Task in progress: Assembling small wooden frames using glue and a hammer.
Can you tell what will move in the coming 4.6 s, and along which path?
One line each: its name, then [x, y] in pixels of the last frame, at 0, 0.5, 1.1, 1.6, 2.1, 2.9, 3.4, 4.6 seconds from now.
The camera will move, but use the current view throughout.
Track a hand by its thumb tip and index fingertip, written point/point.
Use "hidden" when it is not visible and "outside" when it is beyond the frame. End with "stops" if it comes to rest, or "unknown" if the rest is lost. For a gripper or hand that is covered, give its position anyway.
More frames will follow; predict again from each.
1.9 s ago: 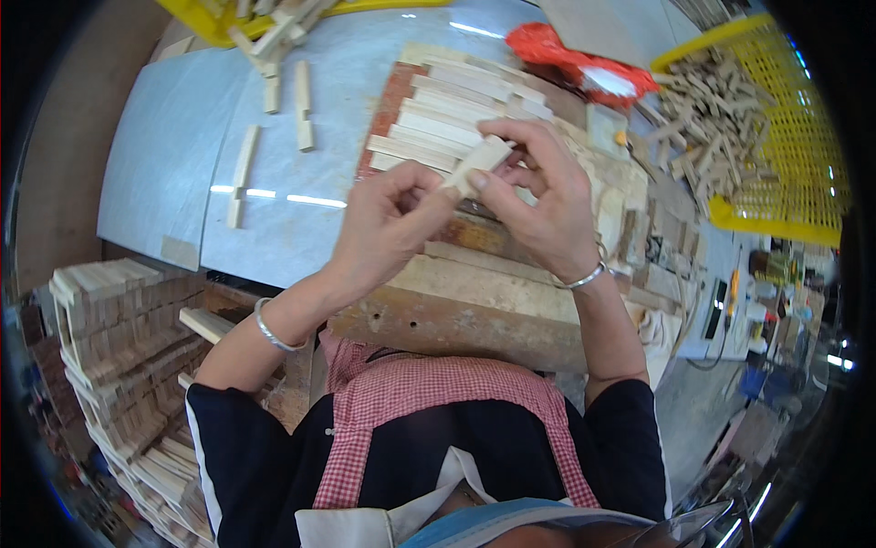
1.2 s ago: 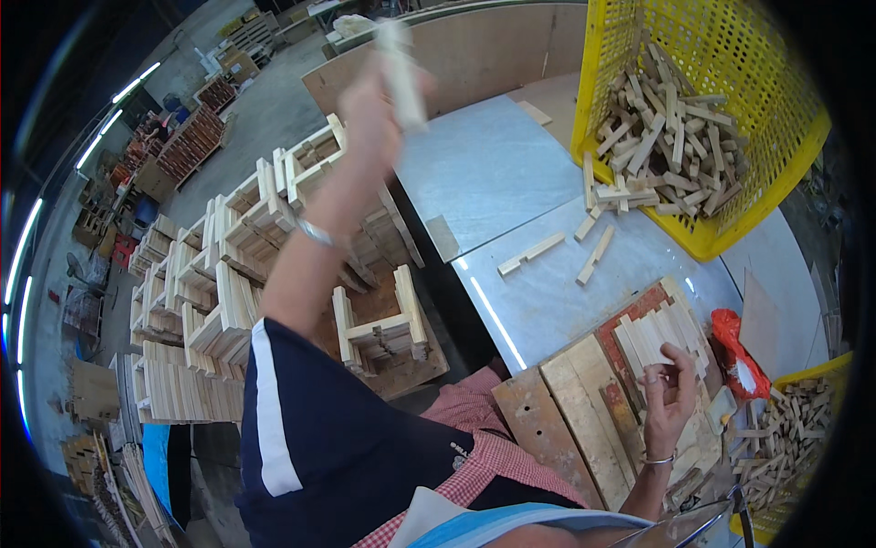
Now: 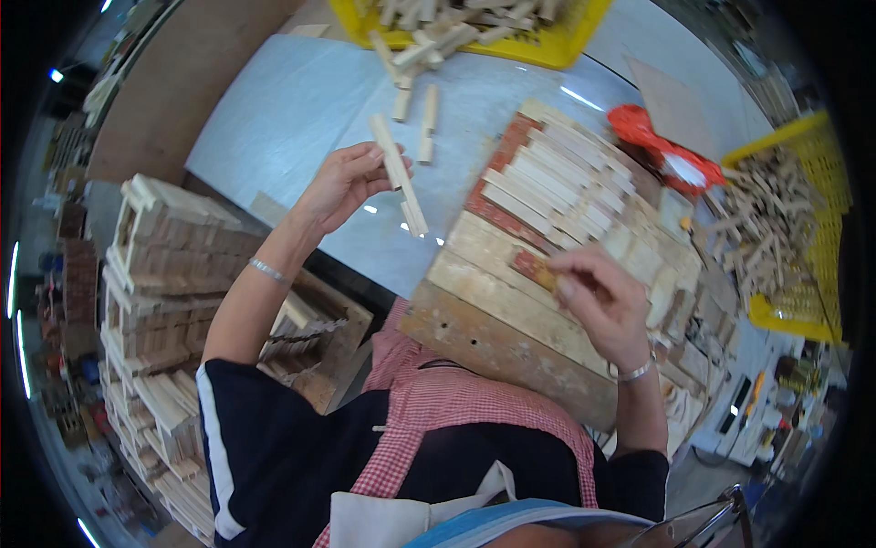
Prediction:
notched wooden stick: [398, 174] [530, 246] [524, 234] [522, 237] [524, 241] [519, 240] [511, 233] [512, 236]
row of notched wooden sticks: [564, 178] [548, 188] [540, 176] stops
left hand: [385, 148]/[403, 157] [508, 226]/[511, 243] [501, 213]/[511, 237] [492, 91]/[500, 93] [511, 107]/[518, 105] [490, 247]/[480, 146] [493, 241]/[486, 143] unknown
right hand: [563, 285]/[554, 264] [594, 144]/[590, 136] [578, 137]/[574, 134] [633, 155]/[621, 141] [625, 144]/[613, 132] [538, 273]/[592, 227] [530, 265]/[589, 224] [579, 191]/[618, 174]

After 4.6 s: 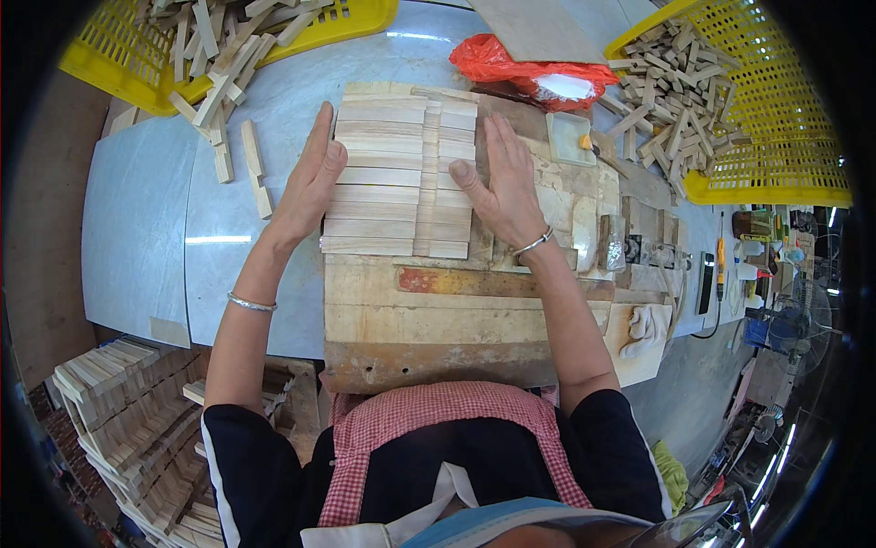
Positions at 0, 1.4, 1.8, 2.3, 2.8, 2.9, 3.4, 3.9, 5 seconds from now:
right hand: [447, 169]/[491, 120] [447, 272]/[481, 211] [447, 265]/[476, 210] [457, 261]/[475, 219] [448, 263]/[476, 218] [446, 264]/[477, 217] [479, 195]/[490, 154] [430, 117]/[422, 99] [426, 118]/[421, 95]

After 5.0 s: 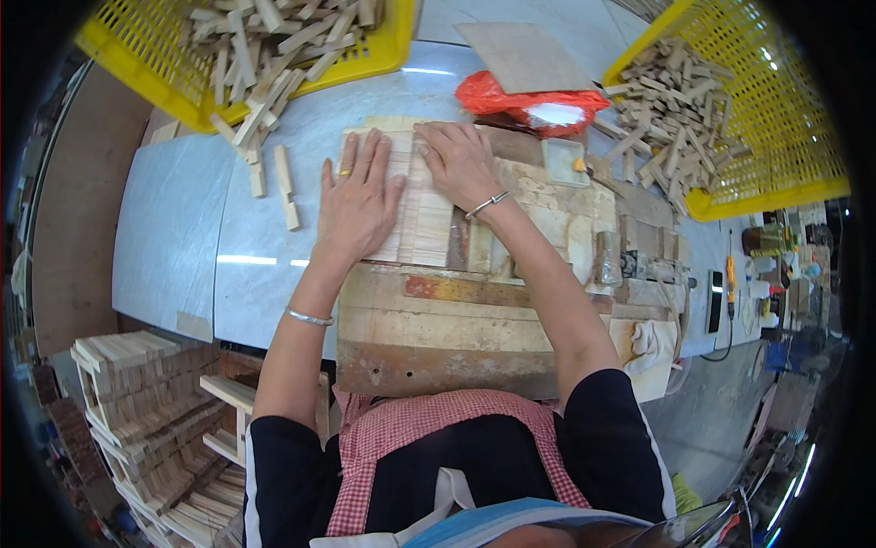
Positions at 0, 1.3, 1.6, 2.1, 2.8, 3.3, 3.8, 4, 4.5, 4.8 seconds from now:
wooden-handled glue brush: [602, 179] hidden hidden [581, 93] [577, 95] [575, 96] [581, 95] [579, 100] [486, 119] [452, 123]
left hand: [394, 178]/[379, 139] [355, 154]/[347, 118] [357, 171]/[351, 138] [382, 179]/[373, 142] stops
right hand: [428, 147]/[423, 126] [554, 145]/[549, 145] [585, 140]/[580, 135] [557, 93]/[559, 97] [559, 89]/[558, 103] [559, 86]/[556, 103] [567, 84]/[561, 101] [569, 88]/[560, 102] [483, 109]/[469, 113] [446, 113]/[442, 120]

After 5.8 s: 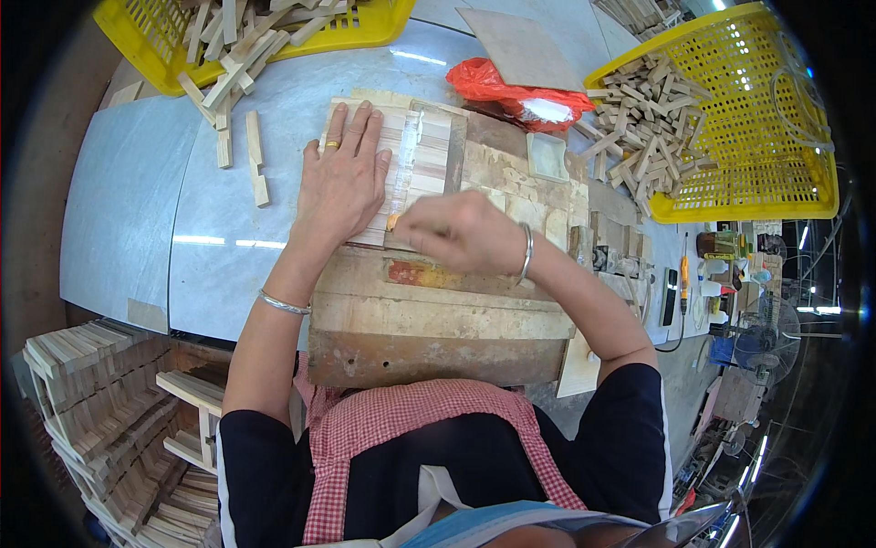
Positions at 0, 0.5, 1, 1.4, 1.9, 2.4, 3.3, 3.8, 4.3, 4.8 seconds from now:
wooden-handled glue brush: [407, 225] [415, 151] [460, 111] [443, 103] [418, 225] [413, 156] [398, 210] [410, 81] [415, 260] [453, 101]
right hand: [405, 227]/[408, 221] [410, 157]/[413, 148] [452, 104]/[447, 110] [424, 105]/[427, 113] [406, 220]/[414, 234] [399, 159]/[415, 161] [385, 193]/[407, 198] [401, 90]/[420, 97] [407, 261]/[408, 250] [450, 97]/[443, 98]

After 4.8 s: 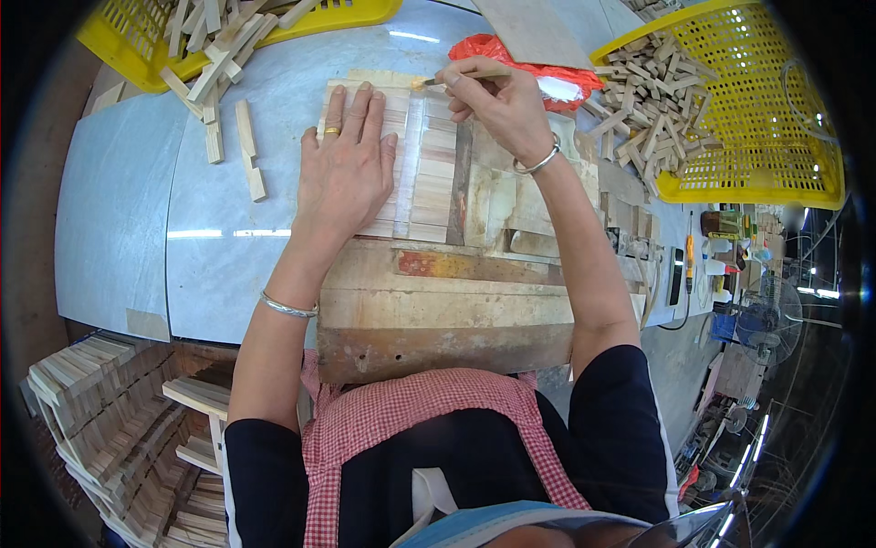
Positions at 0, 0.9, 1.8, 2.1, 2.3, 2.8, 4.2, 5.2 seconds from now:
wooden-handled glue brush: [454, 79] [579, 80] [418, 250] [425, 178] [403, 179] [420, 116] [432, 185] [422, 180]
right hand: [451, 76]/[443, 76] [579, 64]/[563, 75] [418, 266]/[411, 258] [421, 183]/[419, 175] [413, 204]/[404, 200] [403, 141]/[427, 135] [421, 178]/[418, 187] [396, 191]/[408, 179]

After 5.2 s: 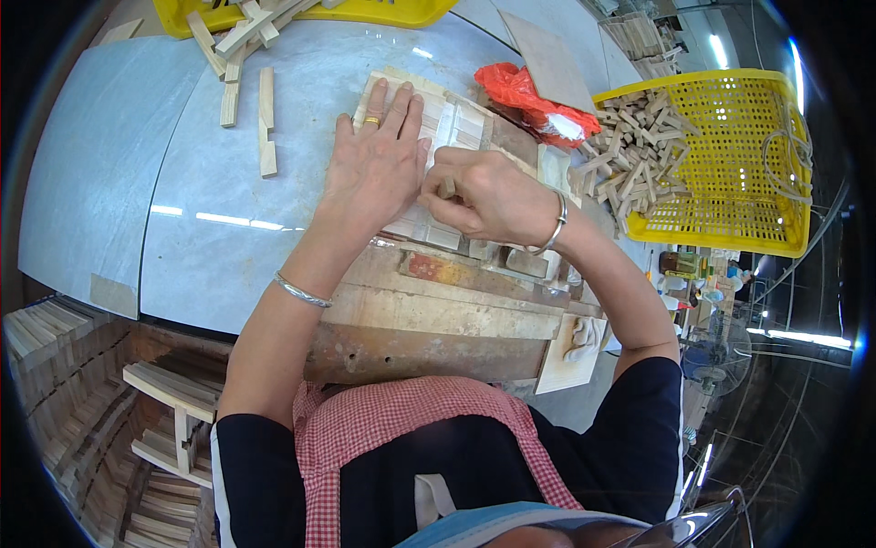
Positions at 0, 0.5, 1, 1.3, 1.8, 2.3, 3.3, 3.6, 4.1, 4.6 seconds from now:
wooden-handled glue brush: [446, 188] [462, 106] [459, 255] [596, 179] [576, 187] stops
white wiping cloth: [582, 337] [582, 337] hidden hidden hidden [566, 321] [479, 107] [462, 160] [459, 196] [447, 193]
left hand: [415, 143]/[414, 98] [421, 139]/[415, 98] [419, 135]/[414, 94] [409, 135]/[407, 94] [392, 129]/[395, 90] [384, 122]/[384, 81] [416, 140]/[411, 97] stops
right hand: [427, 193]/[437, 184] [445, 117]/[459, 114] [454, 259]/[455, 251] [607, 178]/[601, 174] [598, 198]/[589, 202] [567, 323]/[581, 317] [491, 117]/[474, 90] [486, 155]/[458, 138] [483, 209]/[453, 194] [463, 202]/[436, 181]

